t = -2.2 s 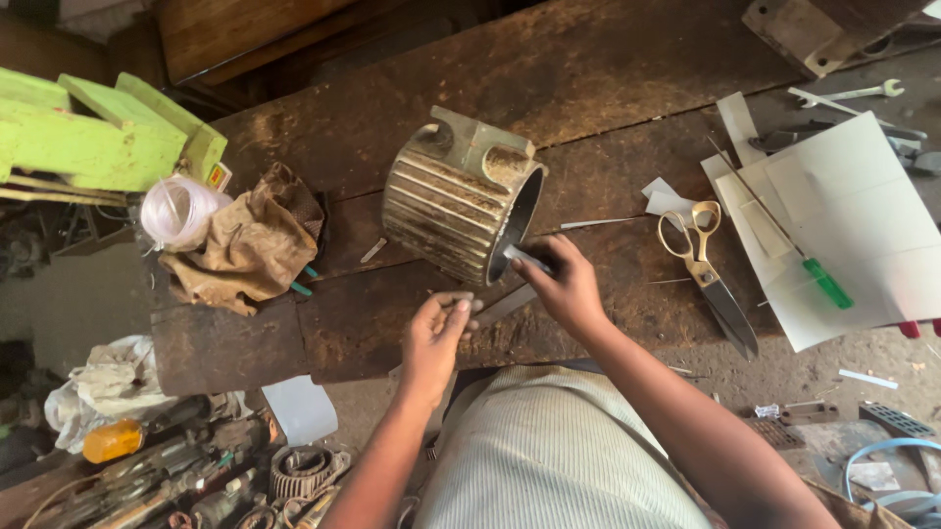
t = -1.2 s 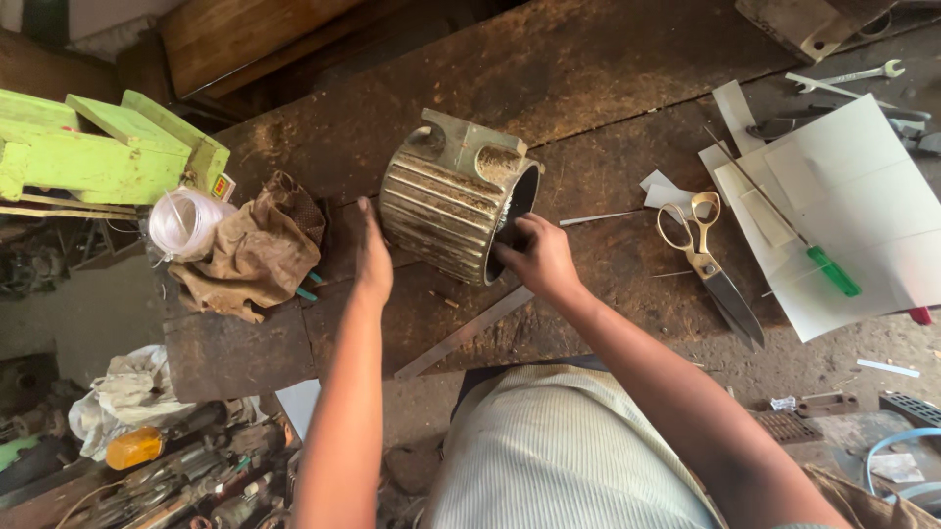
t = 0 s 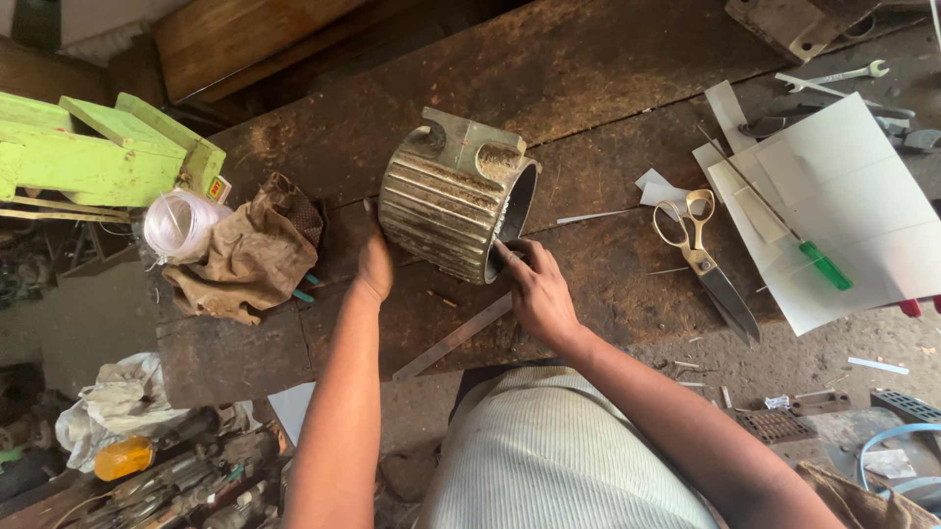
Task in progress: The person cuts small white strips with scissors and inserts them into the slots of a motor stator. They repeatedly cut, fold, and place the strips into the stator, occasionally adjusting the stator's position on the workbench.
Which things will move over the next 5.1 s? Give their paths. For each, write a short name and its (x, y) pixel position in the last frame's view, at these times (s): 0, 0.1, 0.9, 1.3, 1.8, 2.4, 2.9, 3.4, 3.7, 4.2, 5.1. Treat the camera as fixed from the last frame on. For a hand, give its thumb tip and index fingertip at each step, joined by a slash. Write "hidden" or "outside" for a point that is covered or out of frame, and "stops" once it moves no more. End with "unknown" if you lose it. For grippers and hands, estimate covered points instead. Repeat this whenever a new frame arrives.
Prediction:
ribbed metal motor stator: (457, 197) (458, 196) (456, 196) (461, 200) (510, 211) (585, 223) (591, 223) (596, 224) (574, 218) (495, 216) (451, 214)
small white insulation strip: (665, 195) (665, 195) (665, 195) (665, 195) hidden hidden hidden hidden hidden hidden (624, 312)
left hand: (367, 206)/(407, 198) (364, 205)/(400, 194) (359, 208)/(389, 192) (378, 224)/(401, 209) (479, 290)/(492, 266) (492, 313)/(504, 272) (487, 304)/(504, 263) (498, 297)/(517, 263) (481, 292)/(494, 259) (476, 307)/(488, 265) (475, 303)/(461, 286)
right hand: (518, 279)/(496, 241) (520, 286)/(494, 241) (513, 285)/(495, 238) (521, 269)/(516, 243) (636, 218)/(622, 211) (809, 255)/(728, 267) (847, 266)/(760, 279) (851, 274)/(777, 287) (817, 260)/(765, 267) (656, 250)/(647, 238) (625, 355)/(618, 336)

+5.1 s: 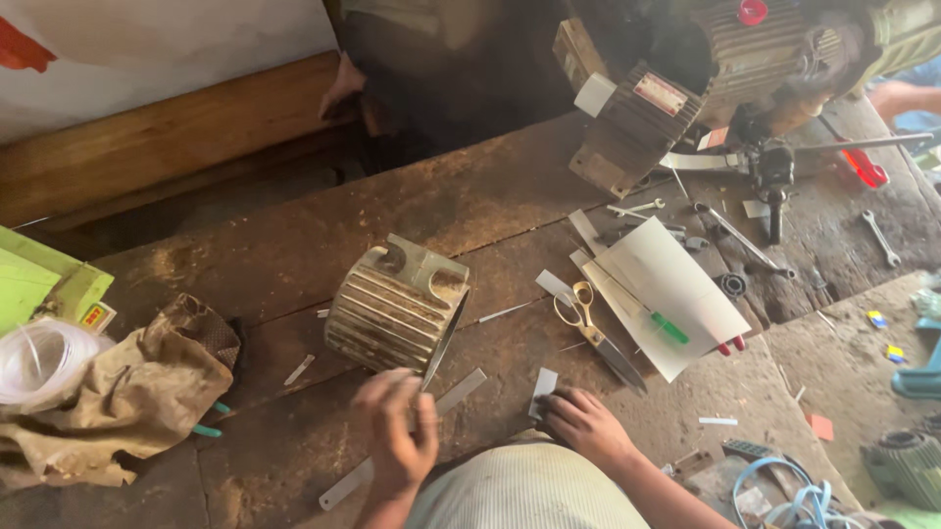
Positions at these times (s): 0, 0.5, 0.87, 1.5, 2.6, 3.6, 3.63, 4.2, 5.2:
small white insulation strip: (543, 392) (565, 380) (558, 396) (542, 413) (536, 447) (523, 457) (523, 456) (544, 458) (516, 327)
left hand: (426, 393)/(414, 377) (568, 390)/(560, 375) (552, 397)/(559, 378) (537, 398)/(537, 386) (515, 457)/(519, 442) (520, 448)/(528, 439) (522, 449)/(530, 440) (533, 438)/(533, 431) (557, 333)/(553, 337)
right hand: (551, 434)/(542, 417) (586, 383)/(581, 363) (579, 401)/(573, 387) (559, 405)/(559, 393) (548, 455)/(553, 451) (543, 470)/(539, 453) (544, 468)/(544, 453) (562, 449)/(562, 438) (587, 325)/(604, 297)

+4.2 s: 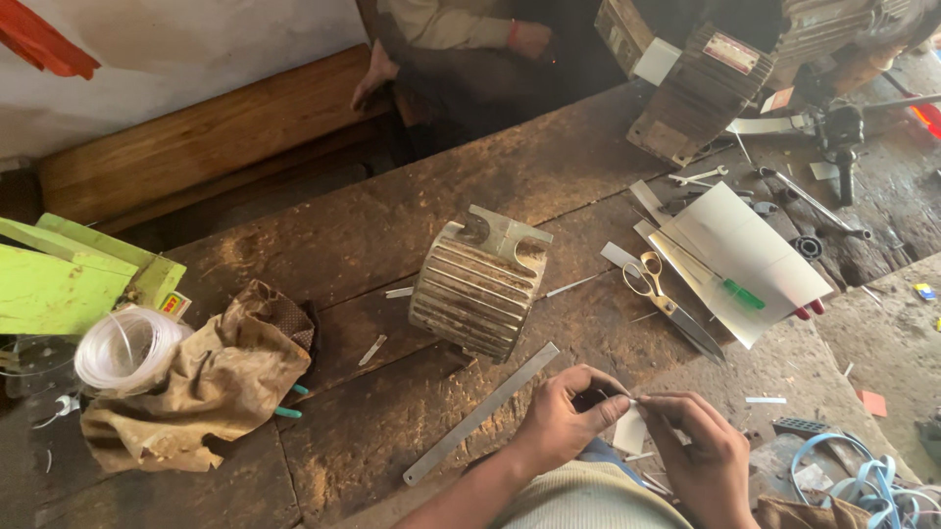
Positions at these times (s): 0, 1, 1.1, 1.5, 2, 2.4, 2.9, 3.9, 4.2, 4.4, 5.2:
brass-handled scissors: (666, 304) (660, 302) (658, 302) (653, 351) (661, 346) (654, 367) (680, 381) (656, 358) (657, 359) (658, 361) (663, 332)
small white insulation strip: (631, 426) (574, 304) (582, 313) (588, 317) (591, 314) (595, 310) (632, 370) (587, 320) stops
left hand: (627, 403)/(622, 398) (619, 307)/(615, 312) (616, 335)/(610, 336) (598, 358)/(607, 338) (602, 353)/(605, 333) (615, 337)/(622, 331) (627, 347)/(626, 346) (597, 365)/(601, 338) (596, 363)/(602, 339) (596, 364)/(602, 339) (606, 355)/(606, 349)
right hand: (650, 416)/(650, 405) (650, 298)/(667, 269) (651, 302)/(662, 285) (633, 344)/(641, 331) (646, 343)/(634, 321) (634, 334)/(627, 340) (633, 356)/(637, 349) (624, 341)/(630, 324) (622, 344)/(629, 325) (625, 347)/(627, 334) (638, 325)/(631, 297)

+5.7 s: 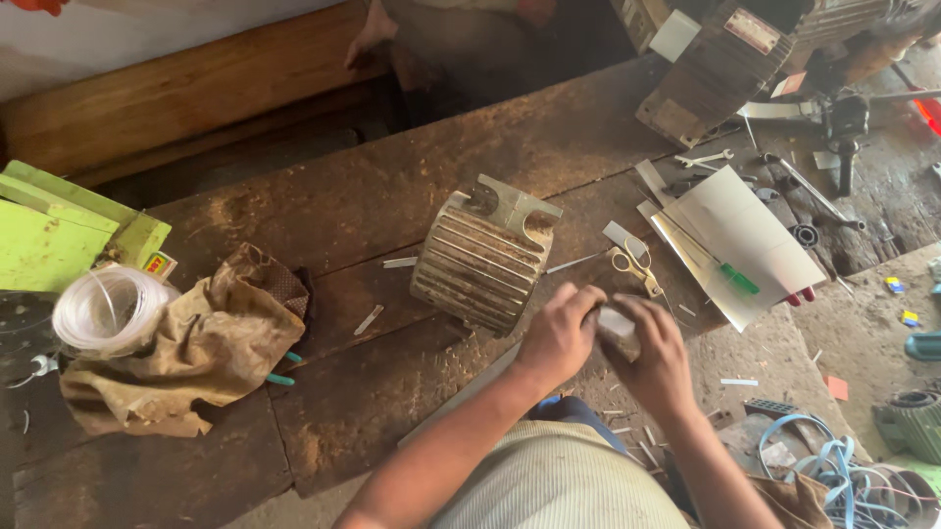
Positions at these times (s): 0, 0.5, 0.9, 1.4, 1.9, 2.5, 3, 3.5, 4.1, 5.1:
ribbed metal motor stator: (484, 257) (484, 257) (484, 257) (484, 257) (484, 257) (462, 263) (465, 263) (439, 274) (435, 275) (438, 265)
small white insulation strip: (615, 322) (585, 339) (587, 329) (578, 327) (564, 328) (494, 313) (493, 315) (491, 318) hidden hidden
left hand: (595, 317)/(598, 303) (570, 337)/(569, 331) (569, 325)/(565, 321) (554, 321)/(555, 315) (536, 318)/(538, 311) (447, 218)/(426, 210) (450, 218)/(430, 211) (383, 257)/(379, 256) (371, 263)/(377, 269) (377, 255)/(378, 256)
right hand: (607, 340)/(622, 300) (588, 362)/(587, 331) (586, 347)/(585, 317) (575, 344)/(570, 308) (560, 341)/(559, 310) (490, 313)/(488, 307) (486, 321)/(485, 314) (499, 332)/(510, 306) (487, 323)/(497, 313) (656, 242)/(661, 231)

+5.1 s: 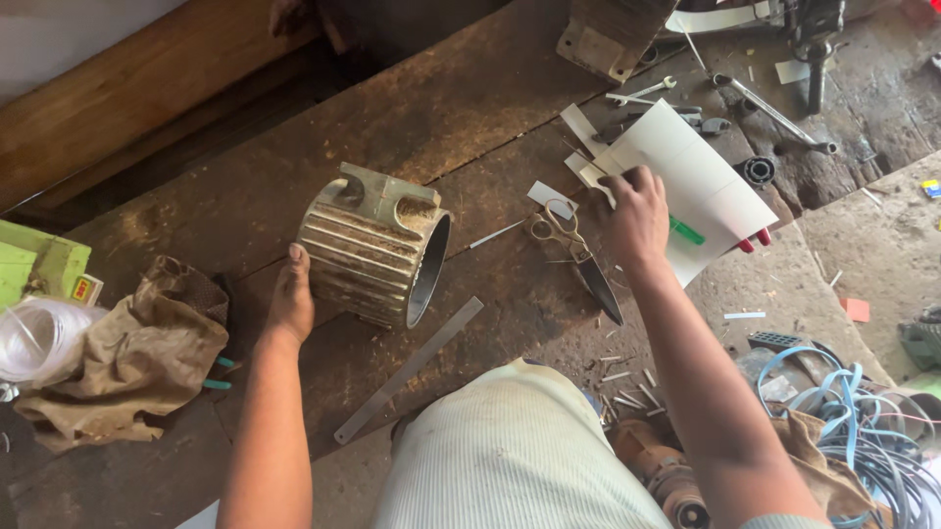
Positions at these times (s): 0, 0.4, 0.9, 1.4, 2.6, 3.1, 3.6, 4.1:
small white insulation strip: (551, 198) (540, 193) (532, 267) (512, 314) (525, 335) (523, 364) (522, 349) (525, 366)
left hand: (292, 251)/(311, 246) (303, 249)/(314, 240) (449, 359)/(443, 346) (514, 315)/(512, 302) (510, 343)/(514, 329) (507, 360)/(502, 347) (504, 365)/(502, 329) (513, 360)/(519, 350)
right hand: (596, 196)/(601, 183) (526, 218)/(542, 196) (543, 352)/(529, 321) (518, 367)/(511, 334) (528, 346)/(532, 331) (532, 365)/(535, 355) (547, 356)/(549, 346) (532, 383)/(524, 362)

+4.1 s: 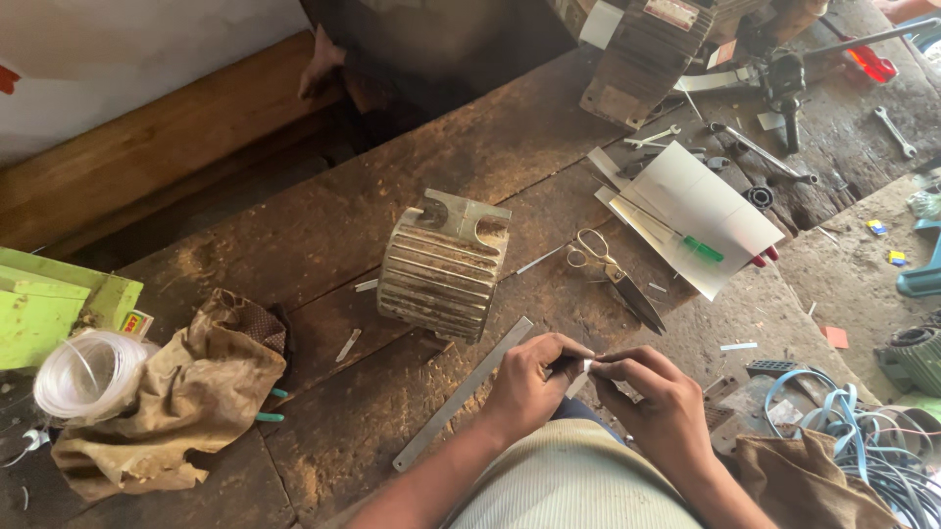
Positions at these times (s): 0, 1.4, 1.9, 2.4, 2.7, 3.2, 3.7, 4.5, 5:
brass-handled scissors: (613, 270) (613, 270) (613, 270) (624, 299) (623, 299) (632, 311) (640, 328) (620, 306) (617, 329)
small white insulation strip: (582, 376) (609, 377) (594, 331) (561, 296) (562, 295) (561, 295) (596, 316) (556, 291) (558, 295)
left hand: (582, 364)/(587, 354) (604, 359)/(604, 353) (582, 322)/(593, 313) (573, 332)/(578, 307) (576, 331)/(580, 306) (579, 329)/(581, 314) (603, 351)/(590, 337) (580, 320)/(577, 313) (566, 332)/(572, 321)
right hand: (601, 385)/(593, 365) (619, 361)/(617, 354) (610, 332)/(616, 323) (606, 292)/(606, 272) (601, 300)/(600, 281) (612, 304)/(605, 289) (607, 306)/(603, 302) (599, 300)/(603, 286) (599, 319)/(595, 305)

